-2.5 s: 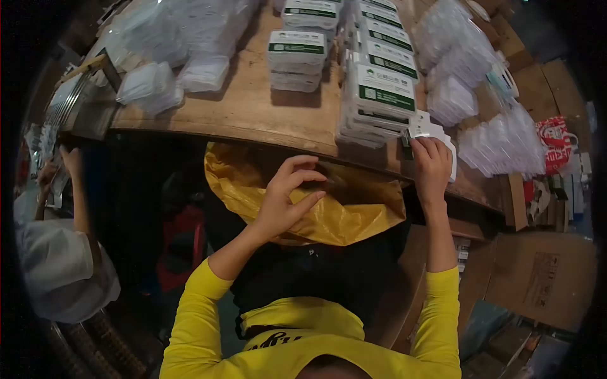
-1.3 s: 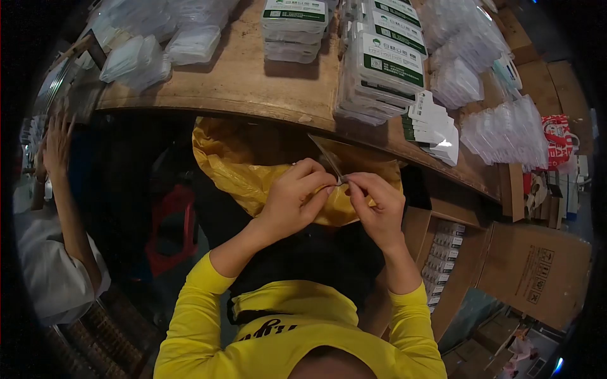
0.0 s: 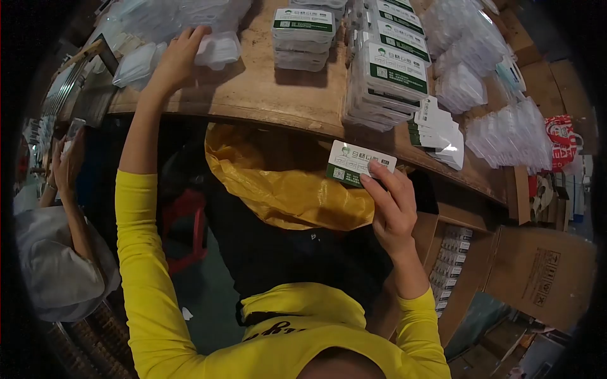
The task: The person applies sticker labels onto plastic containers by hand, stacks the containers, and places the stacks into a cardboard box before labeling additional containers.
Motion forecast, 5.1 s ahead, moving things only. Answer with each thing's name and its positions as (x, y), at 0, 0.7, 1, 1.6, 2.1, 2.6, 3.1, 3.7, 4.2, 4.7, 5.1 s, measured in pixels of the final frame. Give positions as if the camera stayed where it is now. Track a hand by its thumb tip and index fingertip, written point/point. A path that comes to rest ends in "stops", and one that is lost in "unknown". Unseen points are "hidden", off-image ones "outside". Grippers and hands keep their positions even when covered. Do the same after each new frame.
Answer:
green and white sticker label: (360, 165) (340, 177) (338, 177) (323, 151) (312, 6) stops
clear plastic container: (215, 48) (334, 175) (334, 174) (322, 151) (312, 10) stops
green and white sticker label: hidden hidden hidden hidden hidden (430, 112) (373, 165) (335, 172) (333, 168) (334, 186) (349, 174)
clear plastic container: hidden (206, 58) (206, 58) (206, 58) (206, 58) (206, 58) (206, 58) (206, 58) (206, 58) (197, 55) (246, 85)
white sticker backing paper: hidden hidden hidden hidden hidden hidden hidden hidden (339, 188) (293, 169) hidden
left hand: (205, 66)/(210, 33) (327, 212)/(312, 140) (326, 213)/(310, 139) (310, 182)/(304, 153) (293, 26)/(290, 5) (310, 161)/(311, 146) (355, 198)/(361, 193) (341, 193)/(342, 190) (321, 192)/(322, 187) (220, 69)/(224, 43) (234, 102)/(237, 65)
right hand: (372, 191)/(365, 176) (358, 204)/(342, 191) (361, 204)/(341, 191) (350, 196)/(345, 164) (417, 133)/(422, 112) (419, 133)/(418, 123) (379, 194)/(376, 178) (355, 195)/(355, 180) (353, 192)/(351, 185) (360, 197)/(358, 184) (371, 192)/(365, 186)

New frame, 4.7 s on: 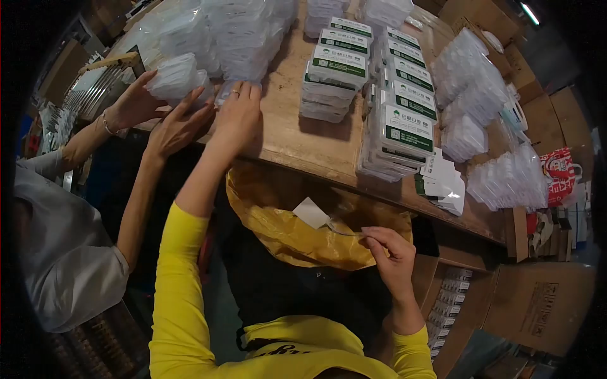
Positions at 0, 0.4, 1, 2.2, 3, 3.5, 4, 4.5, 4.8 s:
green and white sticker label: (347, 230) (360, 221) (358, 223) (335, 188) (321, 126) stops
clear plastic container: (230, 93) (275, 130) (343, 216) (335, 189) (320, 132) stops
green and white sticker label: hidden hidden hidden hidden (435, 164) (375, 219) (362, 216) (336, 220) (333, 220)
left hand: (249, 110)/(256, 86) (261, 144)/(267, 110) (338, 239)/(333, 186) (324, 208)/(316, 174) (325, 180)/(323, 164) (358, 238)/(365, 238) (345, 236)/(352, 233) (344, 242)/(347, 239) (342, 246)/(345, 243)
right hand: (368, 241)/(368, 230) (378, 237)/(373, 231) (364, 246)/(356, 232) (372, 234)/(378, 200) (428, 184)/(428, 177) (383, 242)/(381, 226) (372, 240)/(369, 224) (354, 246)/(356, 235) (354, 248)/(355, 238)

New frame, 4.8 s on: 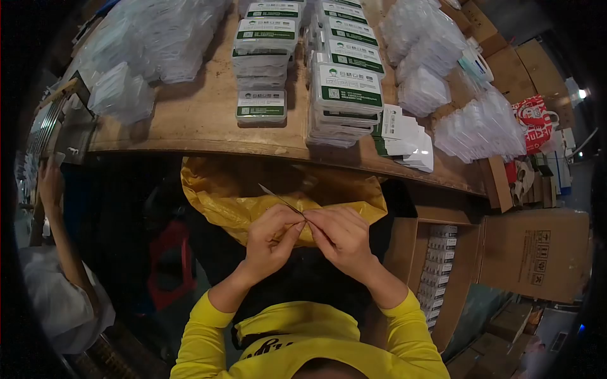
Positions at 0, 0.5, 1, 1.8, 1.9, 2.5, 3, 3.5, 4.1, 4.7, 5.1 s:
green and white sticker label: (283, 200) (294, 181) (285, 203) (302, 198) (304, 200) (299, 197) (258, 98) stops
clear plastic container: hidden (106, 89) (110, 85) (292, 198) (293, 199) (289, 196) (259, 100) stops
green and white sticker label: hidden hidden hidden hidden hidden hidden (391, 117) (396, 129) (309, 188) (314, 189) (295, 194)
white sticker backing paper: hidden hidden hidden hidden hidden hidden hidden hidden hidden (285, 195) (282, 218)
left hand: (300, 226)/(302, 221) (218, 177)/(215, 163) (109, 105)/(105, 74) (292, 233)/(271, 173) (295, 235)/(270, 169) (289, 228)/(270, 177) (250, 119)/(240, 98) (312, 212)/(311, 200) (301, 213)/(308, 210) (270, 201)/(269, 200) (121, 102)/(123, 66)
right hand: (313, 225)/(311, 215) (323, 202)/(320, 190) (310, 216)/(306, 212) (321, 225)/(299, 214) (325, 224)/(301, 215) (319, 221)/(295, 209) (387, 139)/(385, 121) (393, 155)/(392, 146) (328, 210)/(320, 198) (337, 191)/(334, 185) (322, 205)/(320, 196)

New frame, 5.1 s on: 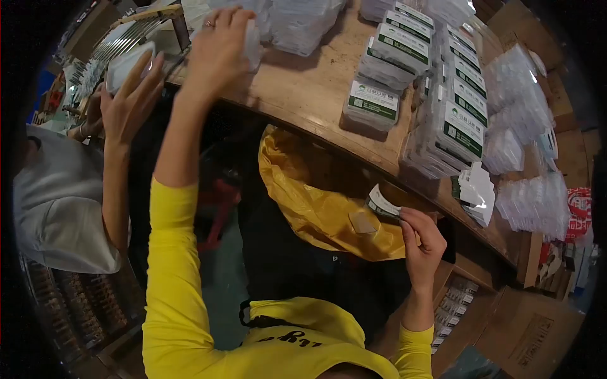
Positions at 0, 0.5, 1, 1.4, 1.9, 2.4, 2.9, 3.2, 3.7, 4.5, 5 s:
green and white sticker label: (383, 205) (382, 210) (394, 219) (418, 216) (389, 225) (397, 222) (387, 200) (393, 92) stops
clear plastic container: (242, 43) (272, 15) (344, 90) (333, 328) (381, 230) (395, 221) (393, 202) (397, 97) (391, 102) stops
green and white sticker label: hidden hidden hidden hidden hidden hidden hidden (478, 179) (476, 192) (394, 208) (402, 208)
left hand: (235, 45)/(254, 10) (268, 28)/(293, 8) (344, 126)/(355, 60) (326, 332)/(343, 317) (359, 247)/(375, 204) (373, 246)/(380, 179) (370, 222)/(377, 198) (373, 110)/(381, 85) (389, 217)/(395, 210) (387, 229)/(393, 227) (345, 195)/(346, 192)
right hand: (402, 224)/(404, 215) (405, 227)/(406, 222) (417, 227)/(412, 225) (437, 235)/(430, 231) (398, 251)/(394, 237) (399, 248)/(394, 235) (395, 245)/(399, 210) (461, 193)/(468, 180) (472, 218)/(476, 205) (403, 235)/(408, 225) (420, 219)/(419, 213)

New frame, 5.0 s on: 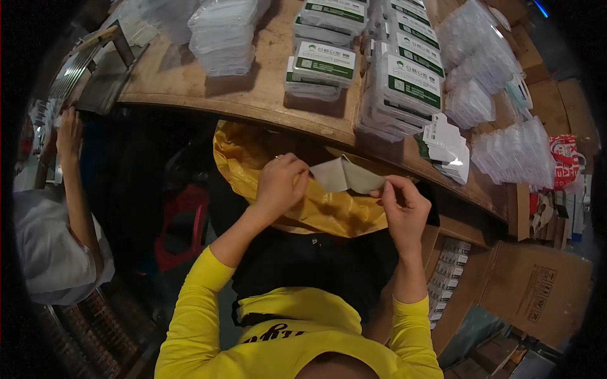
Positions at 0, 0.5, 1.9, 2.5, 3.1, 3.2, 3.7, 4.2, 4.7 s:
green and white sticker label: (363, 177) (355, 190) (353, 191) (329, 58) (327, 47) stops
clear plastic container: (223, 13) (224, 14) (346, 187) (328, 60) (328, 55) stops
green and white sticker label: hidden hidden hidden (441, 132) (446, 143) (414, 175) (369, 185) (339, 176) (377, 164)
left hand: (304, 175)/(304, 172) (216, 27)/outside (340, 227)/(324, 146) (324, 90)/(311, 53) (353, 192)/(357, 182) (364, 208)/(369, 204) (349, 208)/(357, 205) (350, 205)/(355, 199) (279, 149)/(278, 141)
right hand: (385, 186)/(383, 179) (373, 200)/(370, 196) (371, 219)/(351, 205) (415, 166)/(422, 147) (449, 172)/(448, 160) (425, 198)/(424, 187) (381, 207)/(379, 196) (361, 207)/(366, 196) (396, 193)/(397, 180)

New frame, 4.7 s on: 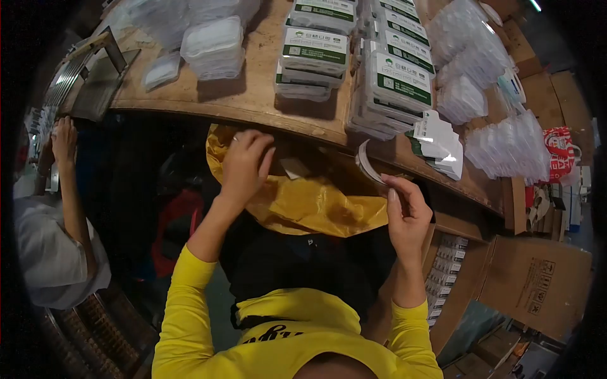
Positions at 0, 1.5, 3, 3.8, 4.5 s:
green and white sticker label: (369, 163) (347, 191) (311, 29) stops
clear plastic container: (211, 37) (341, 188) (310, 34) stops
green and white sticker label: hidden hidden (384, 181) (339, 173) (350, 192)
left hand: (270, 151)/(269, 143) (335, 228)/(319, 153) (361, 209)/(367, 206) (346, 205)/(349, 199) (217, 71)/(212, 45)
right hand: (388, 191)/(389, 177) (365, 217)/(348, 203) (391, 207)/(392, 195) (357, 208)/(361, 198) (371, 194)/(369, 188)

